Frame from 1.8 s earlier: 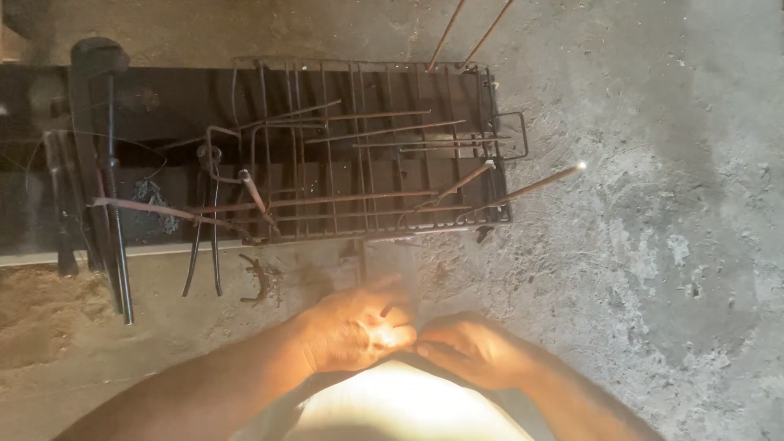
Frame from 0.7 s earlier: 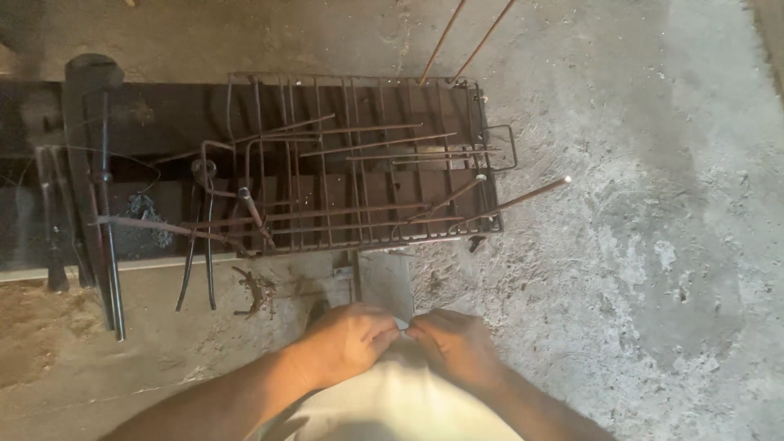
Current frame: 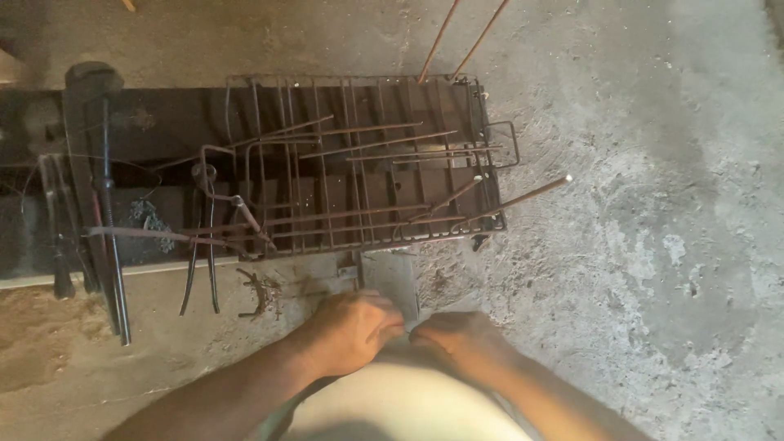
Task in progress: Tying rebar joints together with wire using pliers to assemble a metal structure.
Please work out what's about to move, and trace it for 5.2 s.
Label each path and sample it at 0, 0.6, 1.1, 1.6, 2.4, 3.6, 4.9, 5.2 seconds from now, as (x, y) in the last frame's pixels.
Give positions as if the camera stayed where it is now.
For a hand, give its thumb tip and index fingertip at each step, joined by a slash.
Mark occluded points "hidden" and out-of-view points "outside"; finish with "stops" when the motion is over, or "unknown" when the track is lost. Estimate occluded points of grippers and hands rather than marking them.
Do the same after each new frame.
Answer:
short piece of thin tie wire: (407, 332) (404, 322) (389, 324) (381, 310) (429, 294) (424, 244) stops
left hand: (402, 330)/(393, 336) (390, 323)/(378, 334) (371, 328)/(364, 332) (365, 319)/(378, 322) (415, 313)/(420, 316) (411, 254)/(417, 248) (426, 261)/(431, 258) (429, 261)/(433, 263)
right hand: (417, 341)/(419, 348) (418, 328)/(418, 329) (420, 326)/(417, 338) (390, 317)/(391, 304) (446, 280)/(435, 280) (442, 228)/(442, 217) (442, 223)/(433, 218) (443, 227)/(437, 220)

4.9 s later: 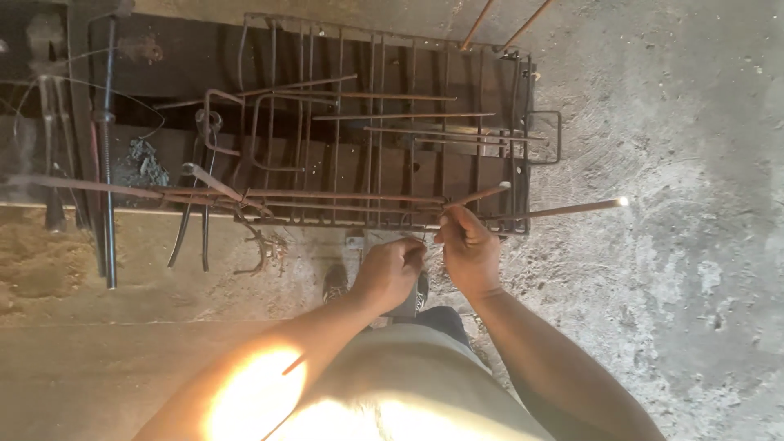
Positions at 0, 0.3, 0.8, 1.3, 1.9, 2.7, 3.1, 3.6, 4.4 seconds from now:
short piece of thin tie wire: (426, 236) (426, 235) (429, 235) (430, 235) (437, 225) hidden hidden hidden (445, 207)
left hand: (425, 256)/(431, 254) (427, 257)/(432, 260) (431, 259)/(435, 263) (430, 257)/(432, 266) (442, 227)/(443, 248) (455, 218)/(458, 216) (439, 247)/(437, 231) (388, 230)/(391, 219) (459, 189)/(451, 186)
right hand: (450, 218)/(441, 210) (450, 223)/(445, 214) (452, 215)/(438, 221) (442, 230)/(437, 232) (435, 228)/(430, 232) (425, 249)/(428, 238) (426, 234)/(430, 241) (432, 223)/(427, 241) (440, 223)/(437, 249)

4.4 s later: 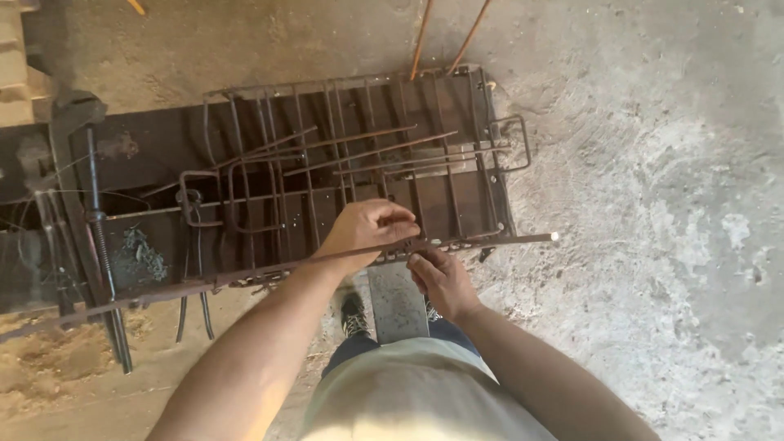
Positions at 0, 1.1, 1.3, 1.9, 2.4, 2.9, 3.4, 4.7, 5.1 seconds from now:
short piece of thin tie wire: (413, 246) (411, 256) hidden hidden hidden hidden (407, 275) (413, 273) (407, 279)
left hand: (419, 229)/(413, 225) (416, 236)/(395, 234) (409, 230)/(388, 233) (379, 299)/(382, 284) (394, 293)/(394, 263) (408, 296)/(415, 301) (405, 291)/(409, 310) (406, 305)/(417, 306) (408, 305)/(417, 306)
right hand: (413, 260)/(415, 286) (416, 267)/(416, 249) (412, 261)/(404, 255) (413, 257)/(405, 256) (406, 257)/(401, 276) (411, 258)/(405, 276) (411, 262)/(411, 269) (415, 254)/(416, 252) (419, 275)/(419, 247)

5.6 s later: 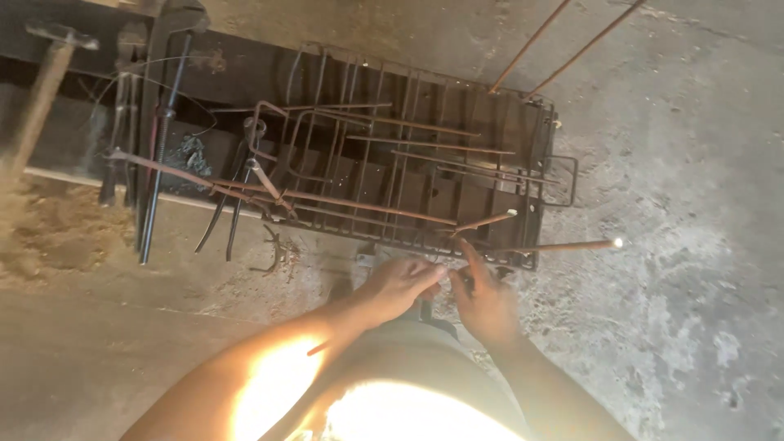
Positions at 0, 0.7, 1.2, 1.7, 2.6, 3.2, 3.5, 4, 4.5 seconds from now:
long-handled steel pincer pliers: (239, 183) (239, 183) (199, 185) (207, 287) (431, 358) (416, 291) (417, 283) stops
left hand: (444, 262)/(439, 279) (243, 241)/(206, 215) (196, 239)/(187, 224) (219, 349)/(208, 329) (422, 370)/(426, 340) (428, 286)/(422, 264) (428, 276)/(422, 259) stops
right hand: (452, 276)/(459, 244) (438, 362)/(447, 342) (367, 366)/(366, 348) (339, 378)/(342, 354) (421, 360)/(418, 365) (406, 285)/(399, 290) (402, 279)/(396, 284) stops

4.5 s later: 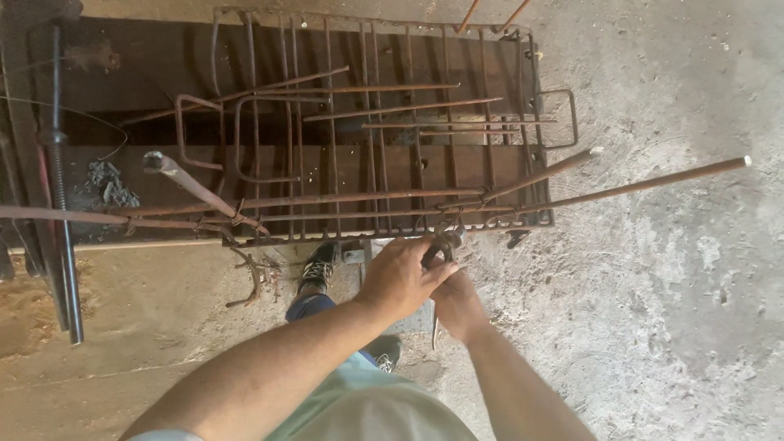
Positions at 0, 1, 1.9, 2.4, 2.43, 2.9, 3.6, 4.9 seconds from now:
long-handled steel pincer pliers: (437, 276) (442, 279) (451, 285) (453, 296) (455, 297) (462, 316) (473, 297) (460, 296)
short piece of thin tie wire: (459, 225) (461, 230) (470, 237) (472, 237) (474, 238) (481, 244) (476, 234) (473, 236)
left hand: (454, 265)/(439, 248) (459, 262)/(445, 255) (490, 261)/(472, 289) (485, 252)/(479, 280) (485, 252)/(480, 281) (478, 281)/(474, 281) (482, 283)/(490, 267) (465, 280)/(475, 284)
right hand: (411, 279)/(405, 288) (429, 274)/(422, 293) (423, 286)/(430, 290) (422, 334)/(472, 290) (429, 336)/(474, 291) (443, 361)/(436, 317) (472, 339)/(489, 286) (455, 324)/(476, 280)

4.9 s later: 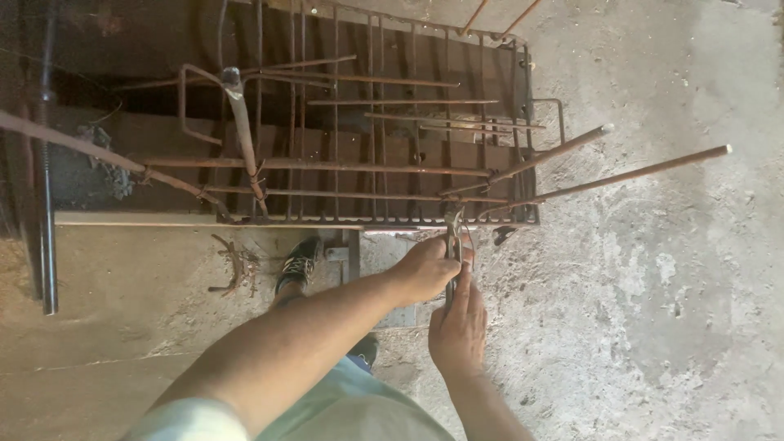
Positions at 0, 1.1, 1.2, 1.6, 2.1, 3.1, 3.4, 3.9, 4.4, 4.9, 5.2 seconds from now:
long-handled steel pincer pliers: (453, 279) (452, 284) (453, 284) (450, 287) (449, 288) (454, 300) (437, 295) (413, 286) (402, 277) (398, 271) (421, 283)
short piece of thin tie wire: (466, 225) (472, 231) (468, 229) (442, 206) (423, 208) (439, 238) (429, 207) (429, 206) (426, 202) (423, 203) (429, 206)
left hand: (460, 263)/(469, 268) (466, 267)/(469, 259) (467, 270)/(467, 263) (475, 267)/(484, 263) (474, 286)/(478, 312) (488, 299)/(477, 316) (465, 306)/(447, 305) (428, 299)/(418, 293) (413, 293)/(404, 281) (409, 289)/(403, 278) (440, 302)/(432, 292)
right hand: (446, 309)/(467, 267) (437, 296)/(454, 267) (436, 298)/(439, 286) (435, 310)/(426, 310) (443, 310)/(425, 320) (446, 389)/(427, 344) (423, 356)/(398, 358) (367, 345)/(348, 360) (346, 327)/(342, 309) (337, 318)/(337, 296) (377, 333)/(363, 347)

